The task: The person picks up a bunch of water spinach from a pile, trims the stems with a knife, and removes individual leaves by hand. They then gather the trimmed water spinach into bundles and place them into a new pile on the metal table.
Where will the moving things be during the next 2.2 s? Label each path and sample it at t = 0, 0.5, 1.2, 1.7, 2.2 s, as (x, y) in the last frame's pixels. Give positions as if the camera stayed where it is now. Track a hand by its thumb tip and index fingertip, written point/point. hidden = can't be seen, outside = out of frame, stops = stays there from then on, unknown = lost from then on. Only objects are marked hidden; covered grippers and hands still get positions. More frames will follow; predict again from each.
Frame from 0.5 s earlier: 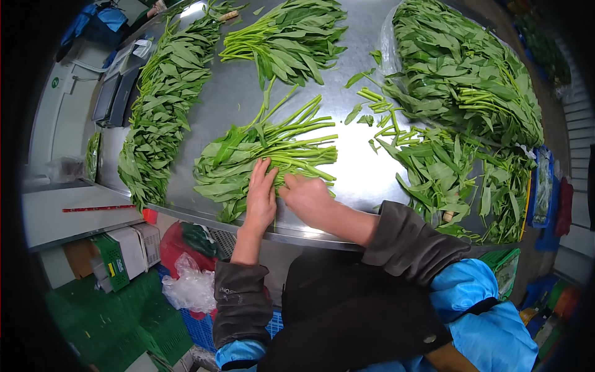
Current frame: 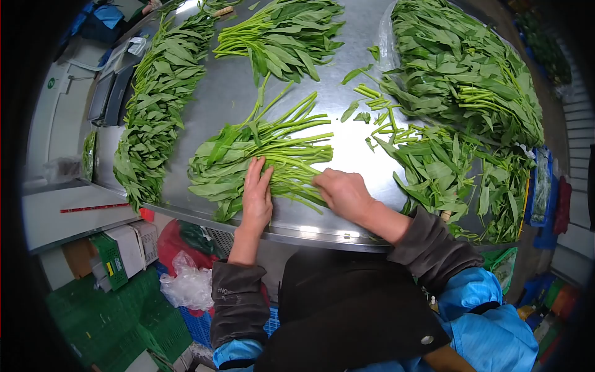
water spinach leaf: hidden (288, 210) (358, 220) (358, 225) (358, 231)
left hand: (265, 187)/(272, 168) (266, 188)/(273, 168) (266, 187)/(271, 167) (217, 198)/(214, 187) (288, 226)/(289, 216)
right hand: (321, 190)/(316, 186) (296, 198)/(294, 193) (365, 222)/(367, 213) (258, 217)/(264, 217) (383, 191)/(386, 182)

